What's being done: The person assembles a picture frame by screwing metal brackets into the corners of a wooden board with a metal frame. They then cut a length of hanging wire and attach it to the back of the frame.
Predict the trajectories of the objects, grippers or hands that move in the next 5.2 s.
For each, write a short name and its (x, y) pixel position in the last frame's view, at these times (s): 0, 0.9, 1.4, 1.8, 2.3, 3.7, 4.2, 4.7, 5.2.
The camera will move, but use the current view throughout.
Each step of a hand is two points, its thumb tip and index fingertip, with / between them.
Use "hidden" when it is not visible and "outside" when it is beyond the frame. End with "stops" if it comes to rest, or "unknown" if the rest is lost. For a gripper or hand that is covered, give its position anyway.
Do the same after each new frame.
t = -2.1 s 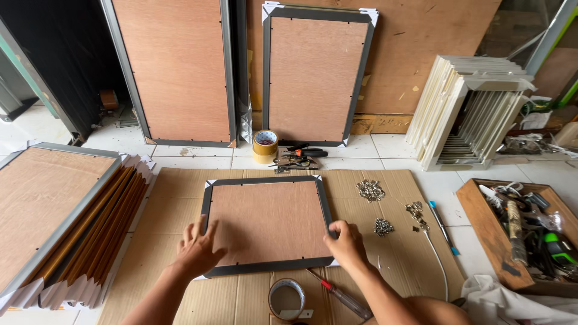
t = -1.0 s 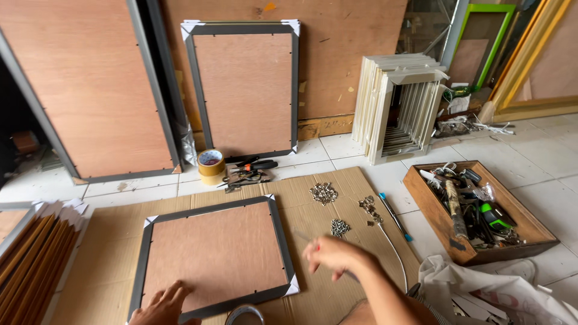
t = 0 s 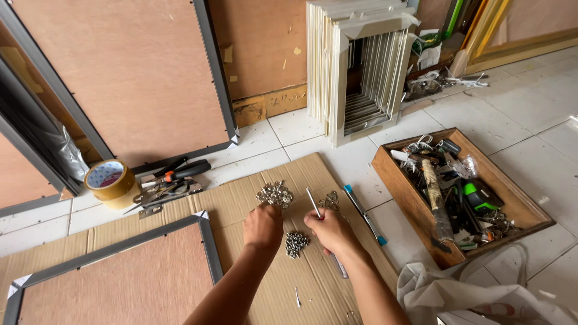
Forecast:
screwdriver with red-collared handle: (327, 233) (318, 240) (310, 242) (308, 248) (307, 249) (244, 270) (241, 273) (243, 278) (248, 278)
small metal hanger bracket: hidden (275, 254) (261, 263) (229, 279) (227, 280) (221, 285) (219, 284) (217, 288) (212, 288)
left hand: (277, 221)/(278, 223) (283, 255)/(280, 245) (264, 268)/(262, 262) (232, 280)/(223, 277) (233, 284)/(226, 275) (227, 290)/(218, 280) (221, 288)/(215, 279) (222, 289)/(219, 281) (218, 288)/(209, 281)
right hand: (307, 222)/(308, 221) (305, 258)/(307, 255) (302, 255)/(301, 254) (293, 260)/(302, 256) (290, 258)/(296, 260) (221, 293)/(223, 296) (225, 293)/(218, 295) (216, 292)/(220, 295) (214, 292)/(217, 293)

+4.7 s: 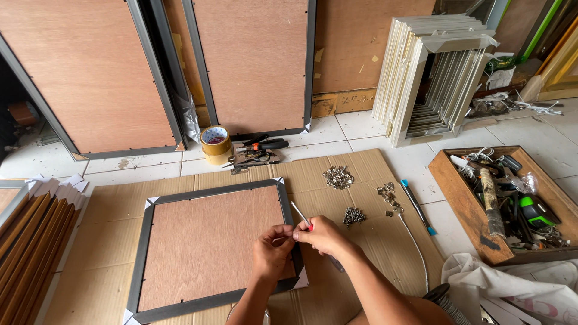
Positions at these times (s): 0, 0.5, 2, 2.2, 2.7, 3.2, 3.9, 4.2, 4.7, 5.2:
screwdriver with red-collared handle: (313, 231) (319, 231) (313, 221) (314, 221) (321, 227) (318, 229) (320, 219) (311, 220) (330, 227) (308, 218)
right hand: (294, 234)/(297, 238) (295, 233)/(296, 235) (297, 232)/(296, 230) (300, 230)/(297, 228) (297, 230)/(297, 226) (297, 228)/(293, 231) (299, 212)/(311, 212) (298, 225)/(308, 227) (336, 224)/(334, 226) (312, 221)/(311, 214)

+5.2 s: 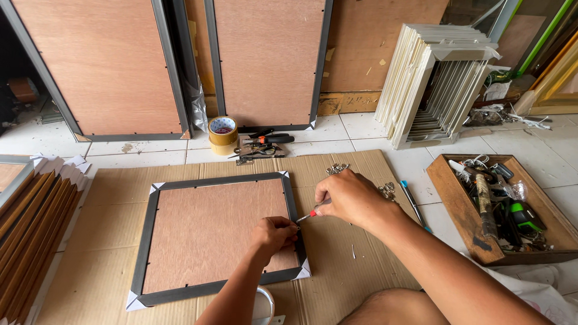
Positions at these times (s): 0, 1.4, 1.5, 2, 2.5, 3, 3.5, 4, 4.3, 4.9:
screwdriver with red-collared handle: (318, 209) (307, 212) (306, 213) (317, 203) (300, 224) (330, 217) (316, 212) (314, 211) (313, 212) (308, 215)
small metal hanger bracket: (295, 226) (295, 228) (295, 228) (297, 223) (270, 222) (290, 226) (295, 225) stops
small screw: (295, 224) hidden hidden (298, 222) (271, 220) (291, 225) (296, 224) hidden hidden hidden
left hand: (296, 230)/(297, 228) (295, 230)/(297, 227) (295, 229)/(298, 227) (294, 225)/(298, 222) (267, 220)/(271, 224) (288, 229)/(291, 225) stops
right hand: (322, 213)/(321, 206) (316, 213)/(309, 213) (313, 213)/(305, 213) (330, 205)/(323, 204) (319, 221)/(313, 224) (337, 218)/(331, 209) (323, 214)/(316, 207) (319, 212)/(314, 207) (318, 213)/(313, 208) (311, 208)/(317, 217)

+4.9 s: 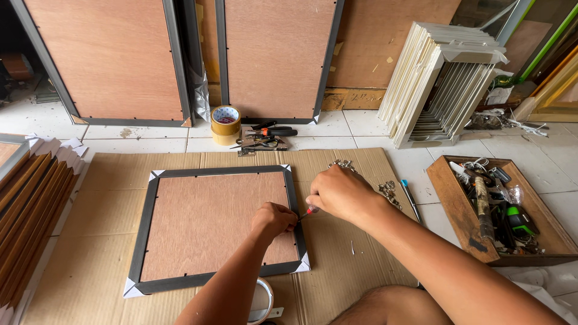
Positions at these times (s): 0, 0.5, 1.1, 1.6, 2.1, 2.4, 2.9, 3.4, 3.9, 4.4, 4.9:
screwdriver with red-collared handle: (313, 209) (305, 204) (310, 204) (320, 202) (321, 204) (321, 204) (320, 199) (321, 199) (316, 201) (315, 210) (322, 205)
right hand: (317, 202)/(323, 211) (310, 204)/(306, 205) (322, 201)/(313, 196) (325, 192)/(324, 198) (326, 201)/(321, 202) (325, 201)/(320, 203) (324, 197)/(320, 198) (324, 197)/(320, 198) (327, 201)/(314, 204) (310, 201)/(328, 201) (327, 202)/(331, 203)

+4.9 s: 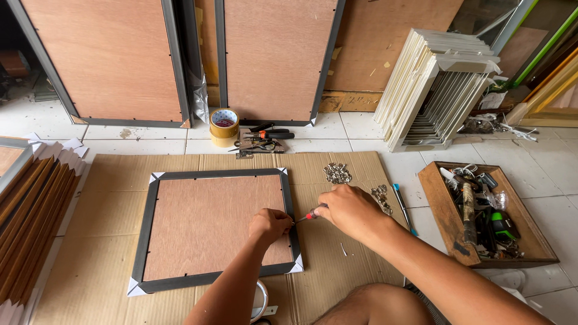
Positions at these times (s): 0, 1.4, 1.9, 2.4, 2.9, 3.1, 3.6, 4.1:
screwdriver with red-collared handle: (315, 213) (311, 215) (323, 213) (317, 216) (312, 217) (308, 216) (302, 213) (306, 210)
right hand: (320, 211)/(324, 211) (307, 210)/(317, 212) (329, 214)/(325, 207) (322, 217)/(317, 212) (320, 222)/(311, 220) (315, 219)/(306, 221) (302, 213)/(301, 216) (309, 214)/(309, 213)

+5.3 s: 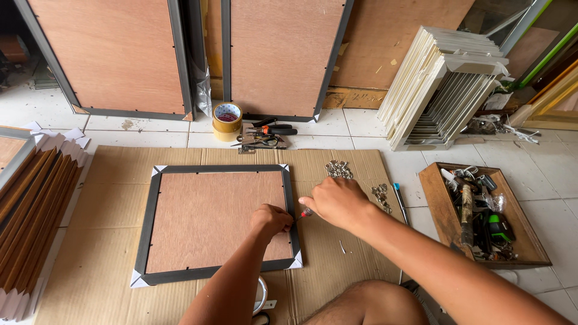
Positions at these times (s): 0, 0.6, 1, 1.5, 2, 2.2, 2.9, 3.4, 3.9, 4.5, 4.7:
right hand: (306, 200)/(321, 203) (323, 215)/(307, 209) (310, 218)/(302, 201) (324, 209)/(310, 209) (303, 208)/(304, 212) (309, 210)/(296, 194) (307, 205)/(323, 209) (310, 212)/(308, 188) (318, 211)/(306, 215) (306, 197)/(316, 207) (321, 205)/(305, 209)

